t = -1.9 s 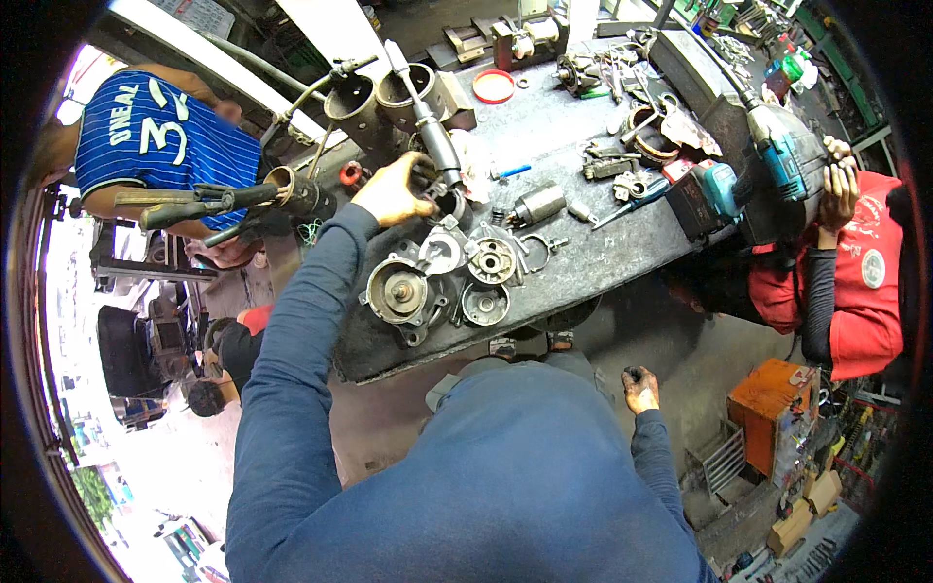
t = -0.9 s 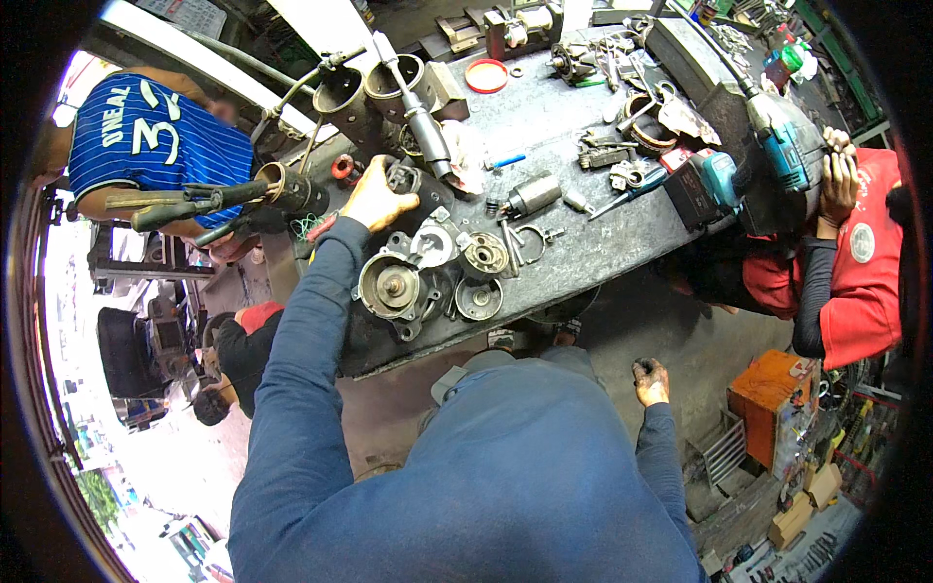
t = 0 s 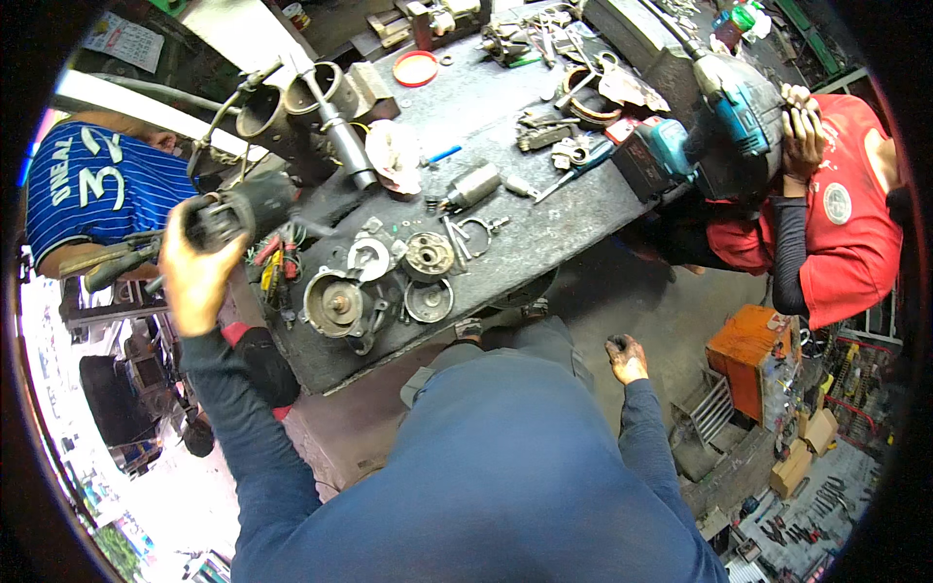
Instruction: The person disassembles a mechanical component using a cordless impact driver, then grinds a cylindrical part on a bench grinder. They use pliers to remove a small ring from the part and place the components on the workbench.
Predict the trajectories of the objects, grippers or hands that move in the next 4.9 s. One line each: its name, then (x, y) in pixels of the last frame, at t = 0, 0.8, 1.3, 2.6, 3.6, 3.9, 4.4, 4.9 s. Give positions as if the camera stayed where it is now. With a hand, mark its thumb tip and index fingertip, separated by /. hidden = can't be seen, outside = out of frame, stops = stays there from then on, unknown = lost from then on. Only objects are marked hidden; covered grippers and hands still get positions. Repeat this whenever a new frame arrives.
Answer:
black cylindrical starter motor housing with brush holder and cable: (241, 213) (554, 241) (545, 240) (530, 239) (520, 251) (532, 241) (429, 429) (370, 495)
left hand: (236, 236)/(208, 202) (480, 238)/(508, 228) (487, 246)/(520, 242) (542, 267)/(501, 206) (547, 276)/(487, 237) (556, 258)/(503, 224) (468, 435)/(420, 413) (376, 500)/(346, 494)
right hand: (608, 343)/(614, 338) (566, 284)/(582, 200) (557, 273)/(571, 211) (607, 283)/(605, 271) (608, 282)/(604, 260) (617, 288)/(613, 268) (576, 341)/(574, 317) (531, 236)/(530, 205)

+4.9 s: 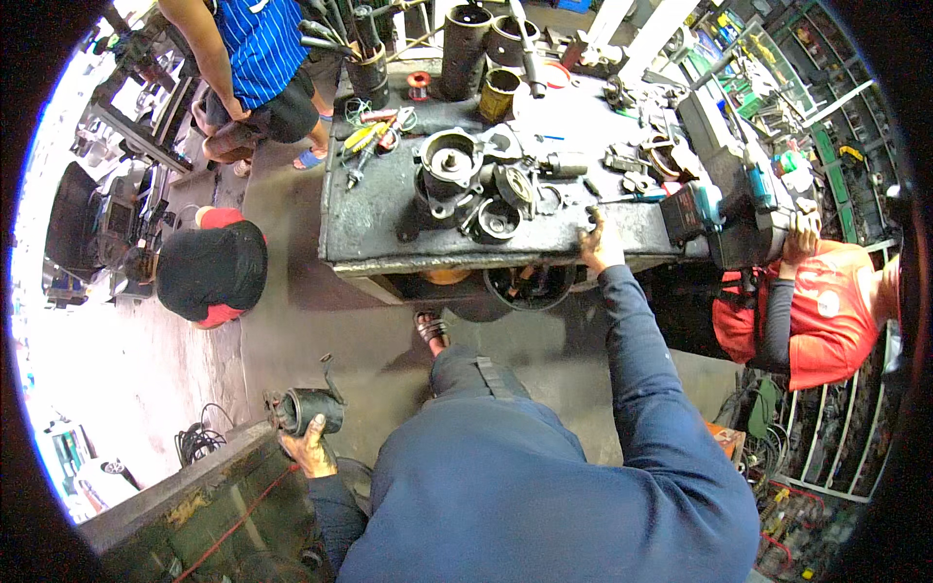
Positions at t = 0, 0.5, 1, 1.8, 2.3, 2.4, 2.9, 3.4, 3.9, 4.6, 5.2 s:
black cylindrical starter motor housing with brush holder and cable: (311, 411) (283, 388) (271, 329) (284, 316) (283, 332) (283, 334) (289, 313) (273, 313) (234, 318) (278, 260) (331, 242)
left hand: (317, 417)/(283, 399) (288, 392)/(258, 378) (280, 333)/(249, 310) (292, 324)/(259, 296) (293, 336)/(259, 315) (290, 339)/(258, 321) (300, 322)/(266, 294) (296, 322)/(269, 303) (247, 327)/(222, 297) (279, 280)/(276, 235) (344, 263)/(319, 221)
right hand: (578, 233)/(588, 209) (575, 204)/(586, 188) (536, 149)/(540, 140) (596, 196)/(606, 185) (590, 204)/(601, 197) (577, 218)/(588, 207) (563, 213)/(574, 212) (616, 165)/(621, 146) (281, 268)/(291, 236) (440, 411)/(455, 405) (529, 420)/(529, 429)

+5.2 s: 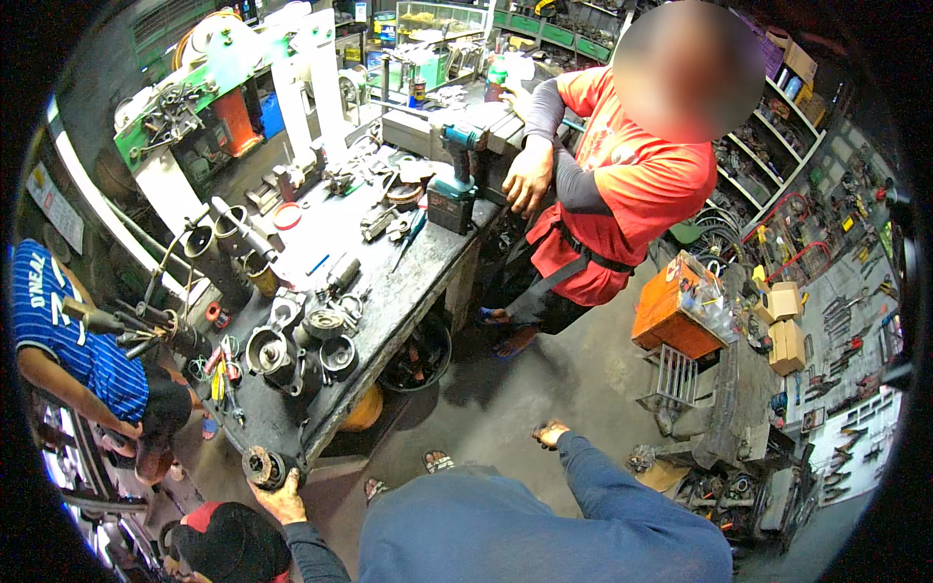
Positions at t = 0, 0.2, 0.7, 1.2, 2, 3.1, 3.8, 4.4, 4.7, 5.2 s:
black cylindrical starter motor housing with brush holder and cable: (271, 466) (277, 457) (271, 456) (280, 450) (297, 556) (208, 512) (196, 493) (159, 487) (136, 488) (117, 500)
left hand: (292, 472)/(251, 459) (296, 466)/(256, 454) (295, 466)/(259, 448) (306, 464)/(268, 447) (320, 552)/(287, 551) (220, 516)/(198, 513) (198, 525)/(174, 502) (145, 492)/(140, 491) (123, 487)/(124, 498) (112, 496)/(114, 512)
right hand: (528, 436)/(537, 440) (531, 426)/(537, 430) (513, 447)/(520, 451) (502, 454)/(513, 463) (441, 406)/(443, 404) (209, 483)/(215, 513) (203, 464)/(202, 479) (163, 463)/(168, 479) (135, 468)/(145, 485) (117, 495)/(124, 503)

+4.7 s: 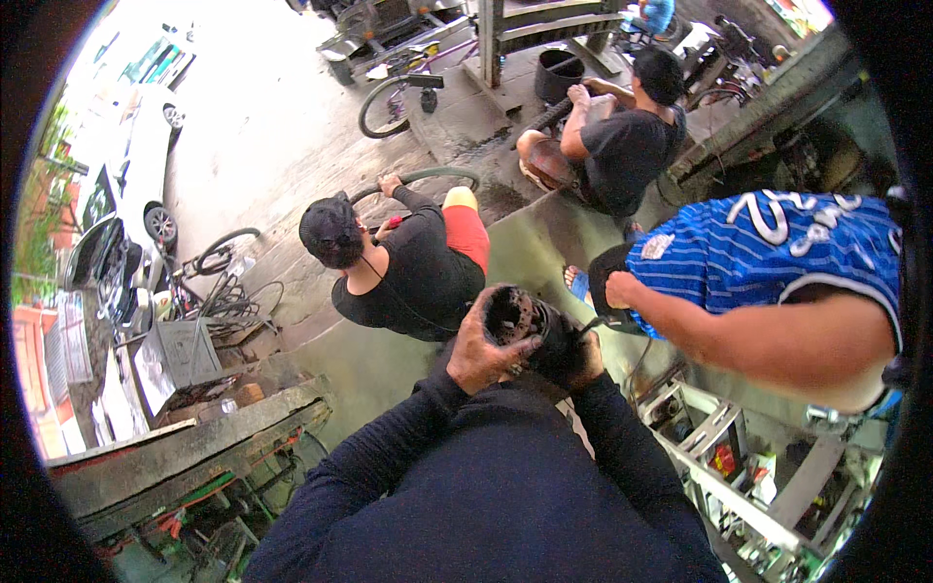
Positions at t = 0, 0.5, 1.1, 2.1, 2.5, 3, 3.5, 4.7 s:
black cylindrical starter motor housing with brush holder and cable: (531, 329) (507, 210) (492, 143) (445, 77) (430, 60) (451, 27) (499, 13) (569, 4)
left hand: (537, 343)/(514, 291) (516, 218)/(481, 184) (497, 127)/(460, 115) (426, 61)/(419, 66) (421, 47)/(418, 48) (450, 18)/(447, 18) (503, 8)/(500, 8) outside
right hand: (563, 320)/(532, 311) (519, 220)/(499, 207) (507, 146)/(487, 156) (551, 93)/(540, 100) (528, 73)/(522, 73) (528, 45)/(524, 49) (553, 40)/(549, 42) (642, 43)/(636, 40)

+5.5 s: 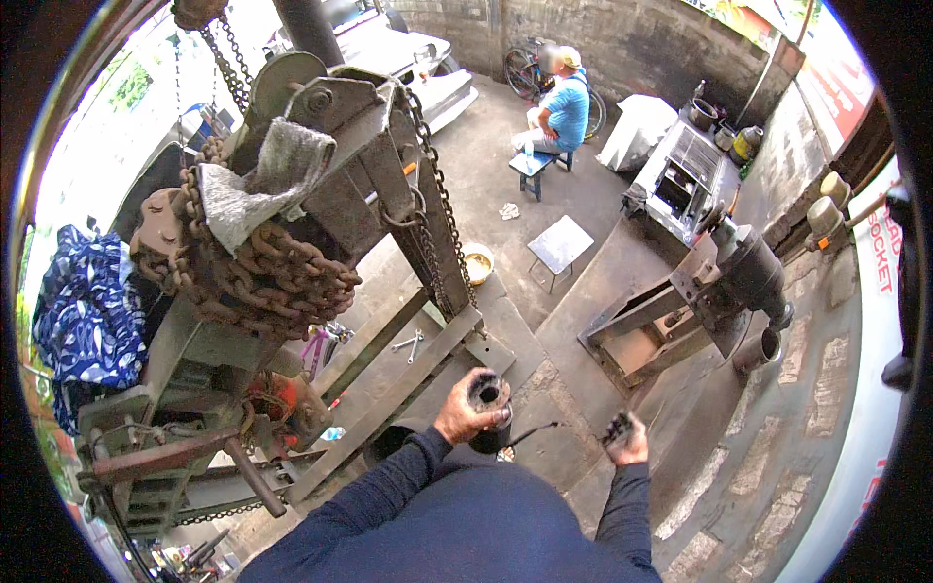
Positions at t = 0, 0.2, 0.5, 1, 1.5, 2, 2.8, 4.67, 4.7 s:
black cylindrical starter motor housing with brush holder and cable: (488, 412) (494, 378) (511, 348) (647, 292) (658, 279) (662, 285) (669, 269) (670, 283) (670, 283)
left hand: (507, 415)/(497, 380) (511, 384)/(497, 348) (515, 336)/(503, 309) (659, 292)/(651, 265) (676, 280)/(667, 263) (678, 283)/(665, 267) (693, 259)/(683, 263) (690, 266)/(676, 263) (689, 266)/(676, 263)
right hand: (632, 412)/(626, 413) (665, 374)/(659, 373) (679, 345)/(688, 341) (689, 317)/(706, 310) (692, 346)/(708, 344) (671, 290)/(660, 282) (660, 268)/(661, 267) (691, 285)/(668, 279) (691, 284)/(667, 277)

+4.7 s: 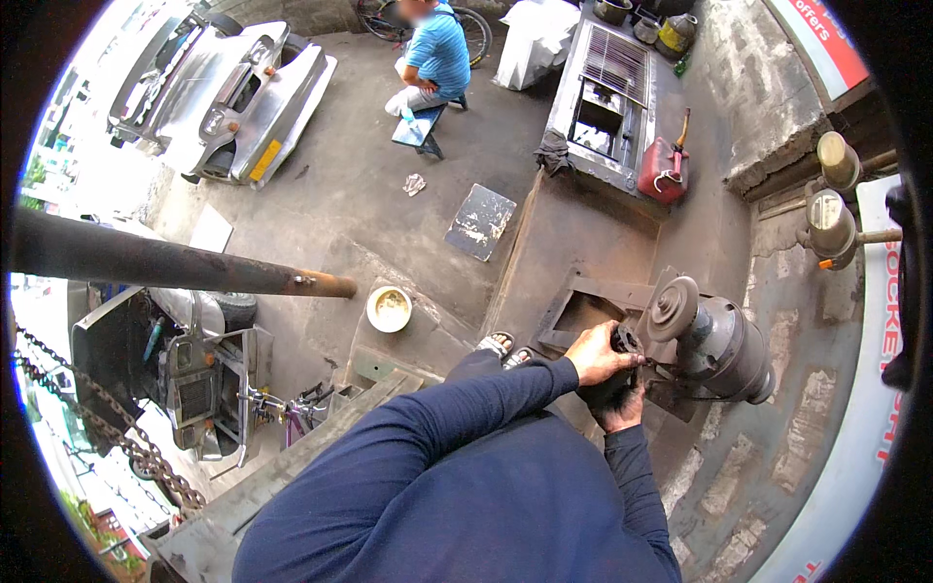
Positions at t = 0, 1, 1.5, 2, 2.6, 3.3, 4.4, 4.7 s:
left hand: (637, 358)/(620, 333) (636, 346)/(637, 333) (642, 347)/(641, 335) (639, 342)/(634, 332) (635, 341)/(629, 330) (620, 352)/(625, 334) (636, 336)/(634, 321) (645, 344)/(641, 326)

